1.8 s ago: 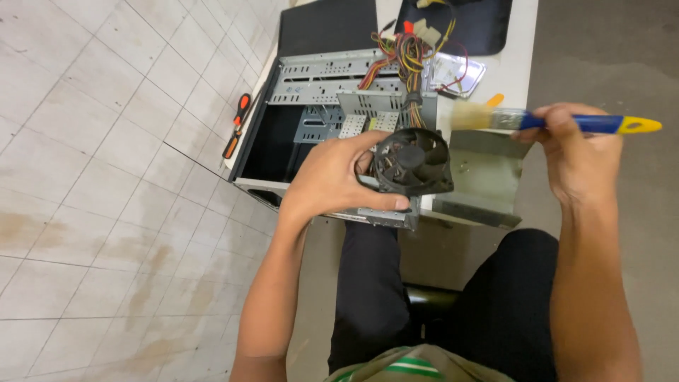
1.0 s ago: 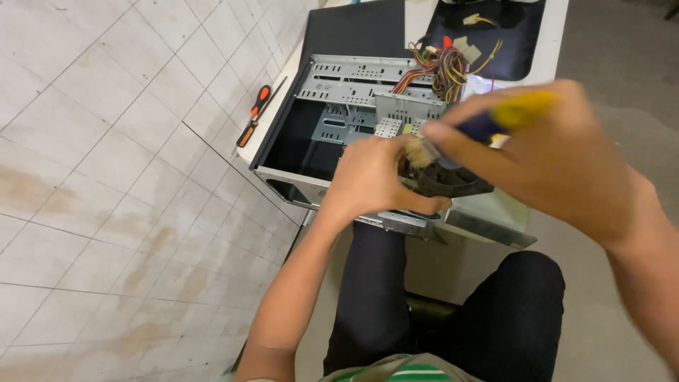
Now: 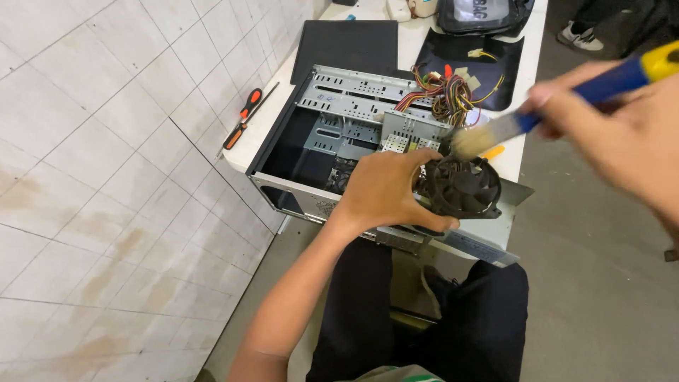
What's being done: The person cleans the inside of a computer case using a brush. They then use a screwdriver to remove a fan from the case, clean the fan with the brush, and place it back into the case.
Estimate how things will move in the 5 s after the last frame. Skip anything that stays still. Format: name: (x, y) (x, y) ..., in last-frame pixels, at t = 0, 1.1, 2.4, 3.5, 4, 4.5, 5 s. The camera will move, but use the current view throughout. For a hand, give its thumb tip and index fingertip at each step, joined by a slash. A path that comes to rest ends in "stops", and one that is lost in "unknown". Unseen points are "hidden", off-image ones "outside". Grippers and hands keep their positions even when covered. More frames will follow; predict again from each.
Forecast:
blue and yellow paintbrush: (573, 98) (551, 109) (550, 185) (542, 189) (569, 206) (610, 239) (575, 221)
black cooling fan: (464, 187) (462, 184) (465, 181) (460, 179) (459, 180) (461, 181) (448, 188)
left hand: (457, 224)/(436, 164) (452, 221)/(439, 164) (454, 217)/(444, 166) (453, 219)/(443, 165) (452, 215)/(440, 158) (457, 219)/(438, 172) (428, 222)/(438, 164)
right hand: (535, 89)/(533, 103) (530, 94)/(517, 118) (516, 174)/(522, 173) (500, 177)/(506, 175) (531, 190)/(526, 194) (601, 214)/(584, 223) (565, 204)/(552, 215)

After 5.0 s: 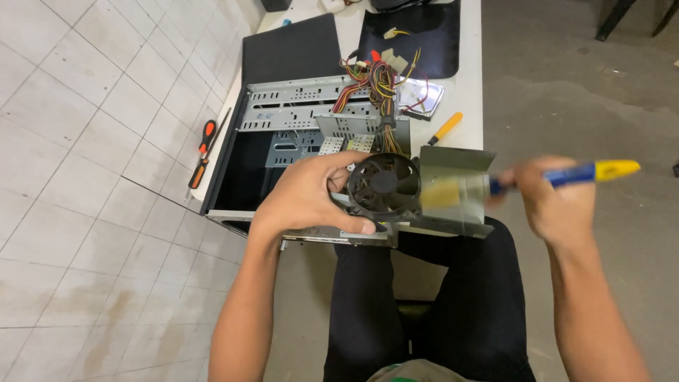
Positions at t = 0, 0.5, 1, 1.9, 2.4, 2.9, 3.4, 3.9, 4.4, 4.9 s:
blue and yellow paintbrush: (530, 181) (538, 198) (550, 187) (492, 281) (443, 276) (552, 215) (538, 254) (547, 194) (578, 150) (454, 156)
left hand: (370, 228)/(371, 162) (368, 236)/(376, 168) (377, 231)/(373, 180) (382, 223)/(361, 183) (367, 225)/(363, 168) (371, 223)/(364, 177) (378, 217)/(359, 164) (380, 221)/(363, 170) (379, 223)/(365, 156) (380, 225)/(365, 158)
right hand: (516, 167)/(506, 181) (563, 184)/(531, 198) (535, 176)/(528, 183) (470, 281)/(465, 273) (412, 287)/(413, 272) (537, 196)/(528, 207) (541, 259)/(526, 249) (544, 175)/(531, 193) (609, 146)/(585, 146) (438, 153)/(420, 164)

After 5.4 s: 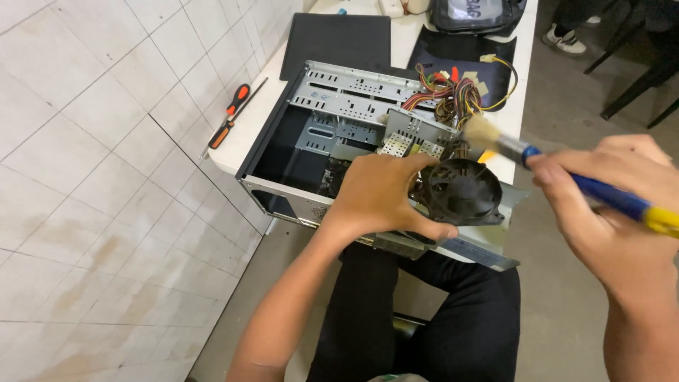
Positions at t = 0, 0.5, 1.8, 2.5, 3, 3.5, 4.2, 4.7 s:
blue and yellow paintbrush: (568, 176) (577, 133) (592, 293) (554, 169) (536, 143) (527, 127) (565, 144) (529, 138)
black cooling fan: (463, 192) (466, 190) (463, 189) (468, 170) (454, 149) (459, 140) (446, 145) (450, 145)
left hand: (455, 235)/(435, 170) (456, 232)/(440, 164) (456, 232)/(439, 185) (451, 239)/(449, 143) (426, 128)/(425, 155) (458, 181)/(437, 129) (428, 141)/(427, 144) (433, 134)/(421, 124)
right hand: (542, 159)/(539, 171) (538, 119)/(531, 132) (574, 278)/(556, 301) (488, 185)/(532, 160) (493, 161)/(515, 138) (477, 127)/(511, 119) (512, 128)/(536, 136) (486, 139)/(519, 130)

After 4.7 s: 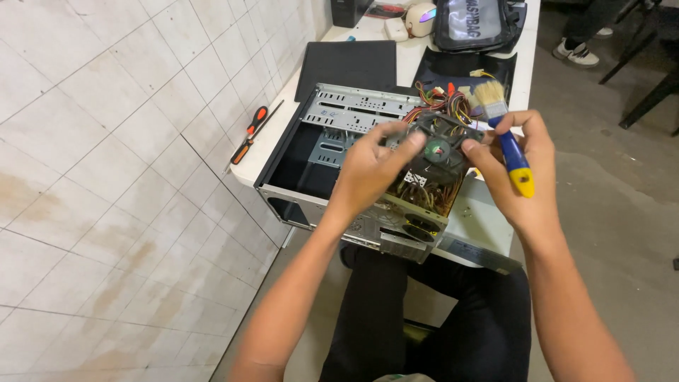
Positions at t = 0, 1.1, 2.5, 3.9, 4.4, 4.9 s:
blue and yellow paintbrush: (507, 141) (417, 93) (384, 170) (385, 193) (369, 186) (358, 186)
black cooling fan: (438, 150) (394, 144) (375, 179) (382, 192) (385, 193) (389, 195)
open power supply unit with coloured wires: (426, 189) (426, 189) (412, 179) (406, 180) stops
left hand: (419, 140)/(414, 134) (369, 130)/(372, 133) (356, 162)/(363, 160) (358, 169)/(372, 191) (344, 166)/(372, 191) (349, 172)/(379, 191)
right hand: (469, 144)/(498, 135) (387, 121)/(405, 102) (383, 194)/(388, 177) (394, 213)/(410, 197) (401, 193)/(411, 184) (397, 189)/(409, 180)

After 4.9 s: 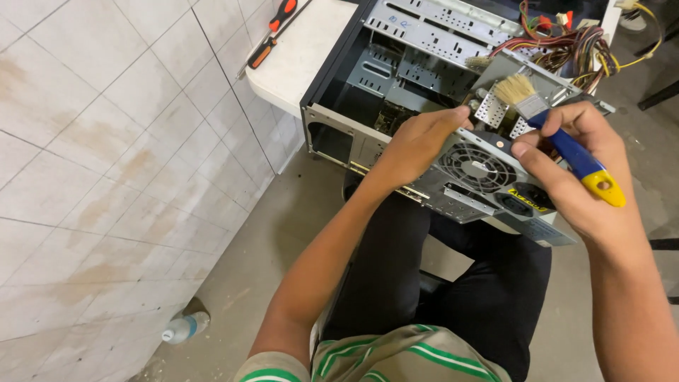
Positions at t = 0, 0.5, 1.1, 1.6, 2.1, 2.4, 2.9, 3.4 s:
blue and yellow paintbrush: (560, 139) (559, 137) (632, 144) outside outside (603, 115) (572, 117) (572, 117)
black cooling fan: (492, 146) (491, 145) (512, 163) (510, 162) (511, 161) (494, 164) (490, 172) (503, 163)
left hand: (463, 108)/(474, 138) (466, 114)/(478, 131) (493, 134)/(457, 171) (476, 127)/(485, 158) (488, 133)/(495, 154) (460, 145)/(478, 151) (455, 155)/(467, 156) (372, 153)/(384, 156)
right hand: (518, 143)/(545, 134) (516, 142)/(542, 135) (550, 156)/(571, 146) (620, 144)/(634, 139) outside/(664, 137) (592, 124)/(582, 120) (572, 114)/(574, 119) (619, 252)/(601, 244)

